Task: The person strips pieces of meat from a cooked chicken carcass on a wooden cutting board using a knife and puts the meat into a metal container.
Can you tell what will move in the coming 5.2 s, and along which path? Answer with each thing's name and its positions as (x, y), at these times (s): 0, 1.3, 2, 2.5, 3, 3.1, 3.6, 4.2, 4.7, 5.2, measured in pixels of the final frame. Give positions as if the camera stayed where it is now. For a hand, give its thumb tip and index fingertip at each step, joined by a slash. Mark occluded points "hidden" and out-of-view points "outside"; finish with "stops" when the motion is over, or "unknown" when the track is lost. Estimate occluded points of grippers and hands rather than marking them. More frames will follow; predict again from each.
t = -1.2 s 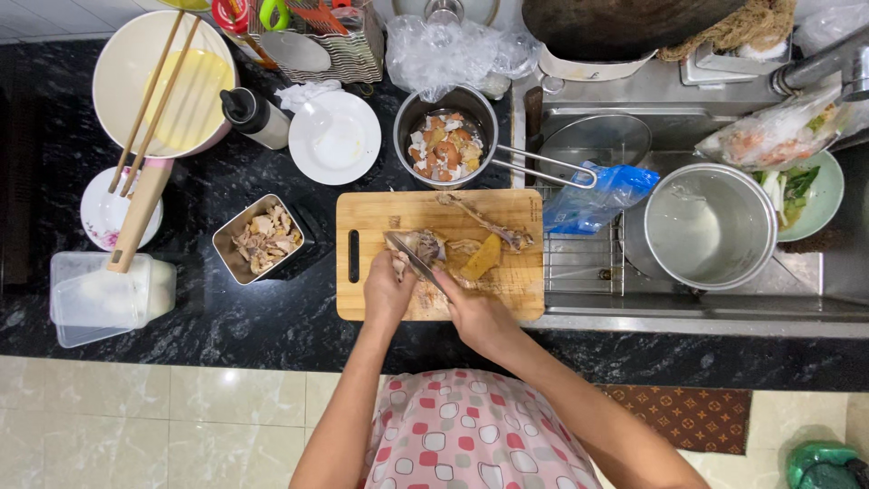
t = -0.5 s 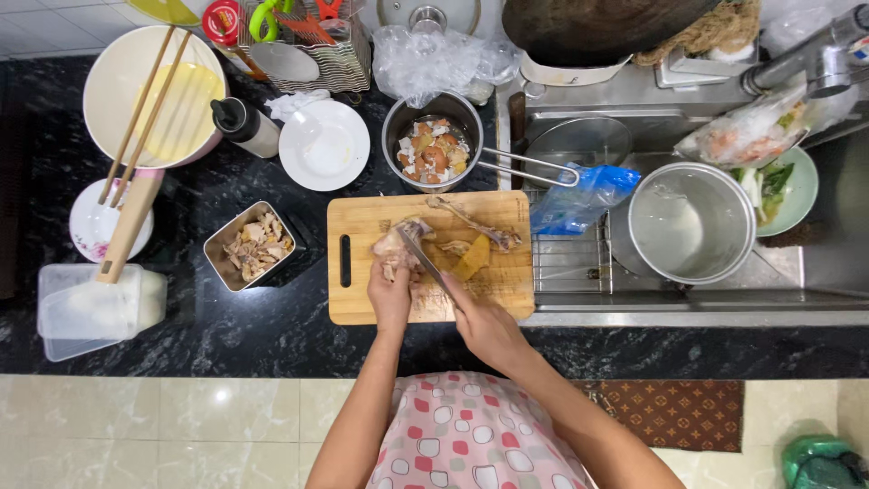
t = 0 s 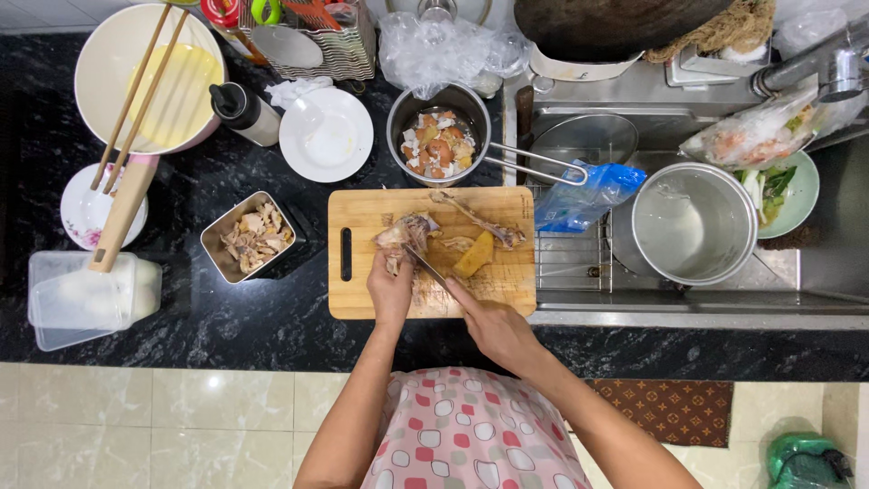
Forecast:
kitchen knife: (434, 274) (458, 284) (459, 268) (450, 269) (456, 263) (456, 260) (432, 260) (439, 260) (456, 258) (452, 271)
cooked chicken carcass: (405, 238) (410, 244) (417, 243) (418, 244) (422, 236) (423, 236) (430, 239) (432, 240) (443, 240) (457, 231)
small piece of chicken meat: hidden hidden hidden hidden hidden hidden hidden (404, 276) (382, 269) (407, 257)
left hand: (408, 257)/(401, 255) (419, 263)/(404, 257) (404, 251)/(409, 235) (420, 248)/(420, 242) (413, 250)/(414, 238) (414, 250)/(417, 238) (416, 270)/(416, 261) (409, 280)/(406, 269) (391, 276)/(385, 258) (399, 263)/(390, 241)
right hand: (468, 321)/(453, 278) (485, 328)/(475, 282) (494, 326)/(486, 276) (479, 322)/(472, 274) (498, 319)/(483, 271) (498, 316)/(481, 269) (468, 308)/(451, 269) (468, 303)/(455, 263) (480, 306)/(468, 264) (475, 320)/(475, 274)

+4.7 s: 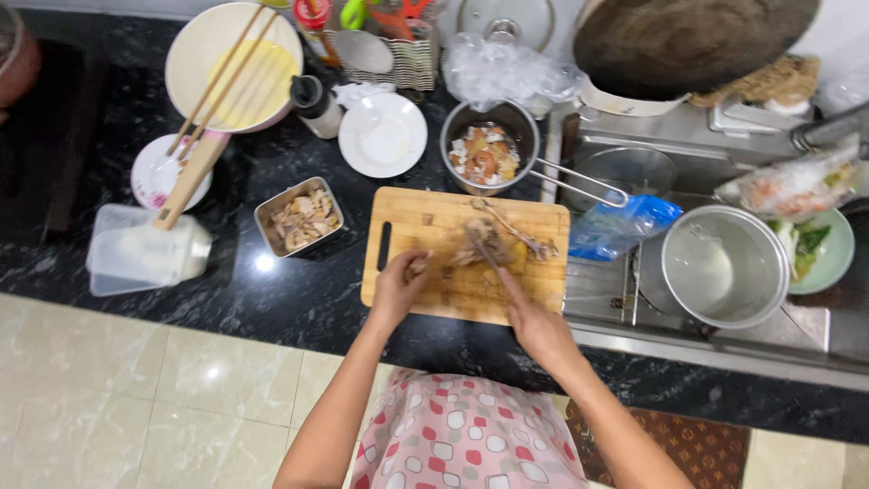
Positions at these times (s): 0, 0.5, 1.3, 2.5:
kitchen knife: (492, 262) (488, 273) (448, 281) (468, 291)
small piece of chicken meat: (418, 265) (443, 258) (448, 256) hidden
left hand: (426, 273)/(422, 255) (435, 262)/(429, 240) (428, 266)/(432, 252) (421, 237)/(419, 230)
right hand: (509, 311)/(502, 270) (505, 322)/(509, 278) (460, 338)/(464, 298) (469, 347)/(480, 309)

